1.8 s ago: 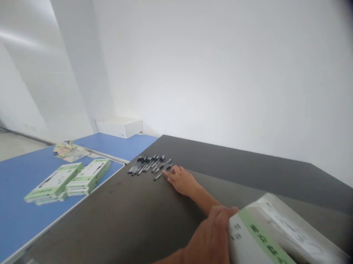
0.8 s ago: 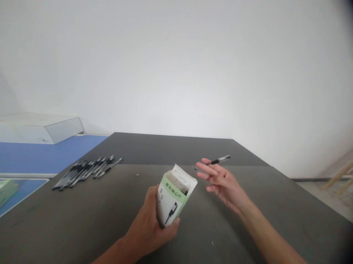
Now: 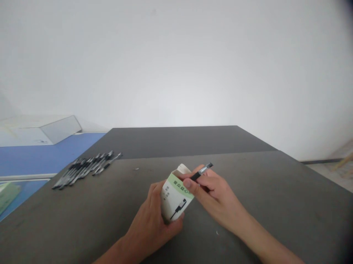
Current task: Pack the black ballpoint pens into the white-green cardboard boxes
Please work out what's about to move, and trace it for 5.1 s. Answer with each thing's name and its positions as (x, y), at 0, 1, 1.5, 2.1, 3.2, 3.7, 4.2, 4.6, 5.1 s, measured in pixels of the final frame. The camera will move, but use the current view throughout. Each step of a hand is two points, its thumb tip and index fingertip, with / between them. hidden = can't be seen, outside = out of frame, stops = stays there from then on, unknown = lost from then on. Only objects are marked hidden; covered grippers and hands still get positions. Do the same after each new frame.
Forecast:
open white-green cardboard pen box: (176, 195) (155, 172) (157, 173) (160, 173) (191, 180) (180, 177) (169, 174) (161, 172) (162, 176)
black ballpoint pen: (197, 175) (162, 160) (146, 168) (158, 168) hidden hidden hidden hidden hidden
black ballpoint pen: (109, 164) (109, 164) (109, 164) (109, 164) (109, 164) (105, 172) (116, 170) (147, 143) (200, 148)
left hand: (174, 212)/(171, 183) (161, 195)/(141, 172) (160, 190)/(142, 168) (160, 190)/(147, 167) (176, 207)/(162, 178) unknown
right hand: (188, 181)/(187, 194) (142, 150)/(141, 152) (154, 174)/(142, 158) (161, 164)/(158, 164) (131, 163)/(131, 161) (111, 171)/(108, 169) (122, 167)/(118, 167) (147, 148)/(151, 145) (208, 151)/(192, 148)

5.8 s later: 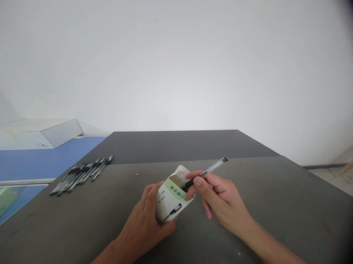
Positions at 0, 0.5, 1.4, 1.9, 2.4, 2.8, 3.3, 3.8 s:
open white-green cardboard pen box: (173, 195) (175, 198) (170, 190) (170, 190) (178, 203) (175, 201) (174, 198) (172, 194)
black ballpoint pen: (205, 173) (197, 174) (218, 155) (214, 158) (211, 169) (196, 169) (177, 183) (179, 183)
left hand: (168, 212)/(165, 185) (173, 217)/(169, 189) (170, 208)/(159, 185) (170, 208)/(160, 184) (175, 222)/(170, 191) (176, 220)/(167, 189) (175, 222)/(163, 193) (172, 214)/(161, 186)
right hand: (195, 180)/(185, 181) (185, 186)/(178, 179) (215, 163)/(212, 155) (215, 161)/(206, 152) (193, 186)/(185, 179) (187, 206)/(173, 179) (208, 208)/(215, 174) (188, 198)/(187, 178)

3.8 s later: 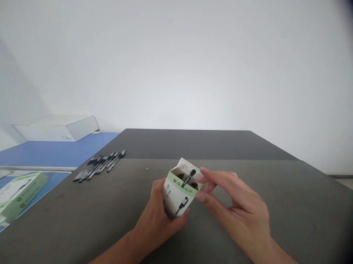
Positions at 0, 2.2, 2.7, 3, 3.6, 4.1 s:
open white-green cardboard pen box: (181, 189) (197, 175) (192, 177) (188, 179) (182, 182) (179, 188)
black ballpoint pen: (116, 161) (116, 161) (118, 167) (117, 167) (167, 159) (223, 162)
left hand: (180, 208)/(171, 180) (185, 192)/(176, 176) unknown
right hand: (199, 193)/(199, 173) (123, 168)/(115, 163) (126, 167)/(123, 162) (125, 166)/(124, 162) (174, 163)/(174, 165) (221, 173)/(215, 159)

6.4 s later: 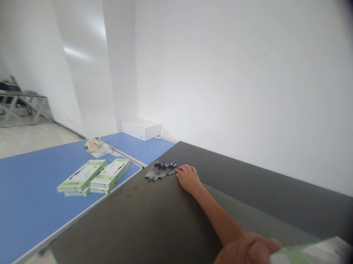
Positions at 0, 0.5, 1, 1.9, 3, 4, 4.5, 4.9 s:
open white-green cardboard pen box: outside outside (280, 250) outside outside outside outside (300, 261)
black ballpoint pen: (174, 172) (187, 176) (219, 194) hidden outside hidden hidden hidden
right hand: (176, 176)/(176, 170) (189, 184)/(189, 177) (270, 211)/(264, 214) unknown

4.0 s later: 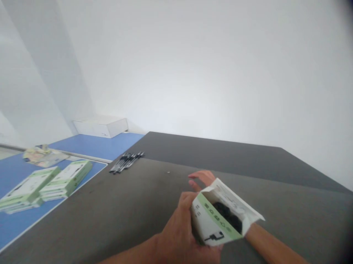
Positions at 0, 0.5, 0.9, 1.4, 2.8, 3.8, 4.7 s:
open white-green cardboard pen box: (222, 216) (220, 192) (216, 191) (199, 191) (208, 205) (207, 185) (209, 184)
black ballpoint pen: (135, 160) (135, 160) (136, 166) (187, 160) (225, 181) hidden hidden
black ballpoint pen: hidden hidden hidden (130, 162) (130, 162) (130, 162) (151, 165)
left hand: (217, 244)/(206, 199) (200, 214)/(191, 182) (199, 212)/(190, 183) (196, 209)/(186, 181) (201, 220)/(201, 190) (197, 196)/(188, 177) (201, 206)/(184, 174)
right hand: (193, 181)/(190, 177) (139, 168)/(136, 160) (138, 167)/(138, 162) (186, 161)/(186, 160) (218, 189)/(215, 176) (138, 170)/(133, 162) (147, 162)/(149, 160)

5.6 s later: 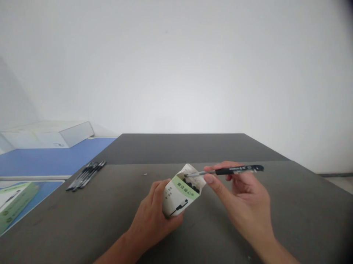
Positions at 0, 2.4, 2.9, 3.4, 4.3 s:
open white-green cardboard pen box: (182, 191) hidden (172, 177) (179, 178) (182, 194)
black ballpoint pen: (93, 174) (93, 174) (113, 177) (177, 147) (205, 170)
right hand: (206, 176)/(213, 168) (102, 181)/(97, 175) (107, 177)/(111, 173) (179, 153)/(176, 150) (196, 177)/(195, 169)

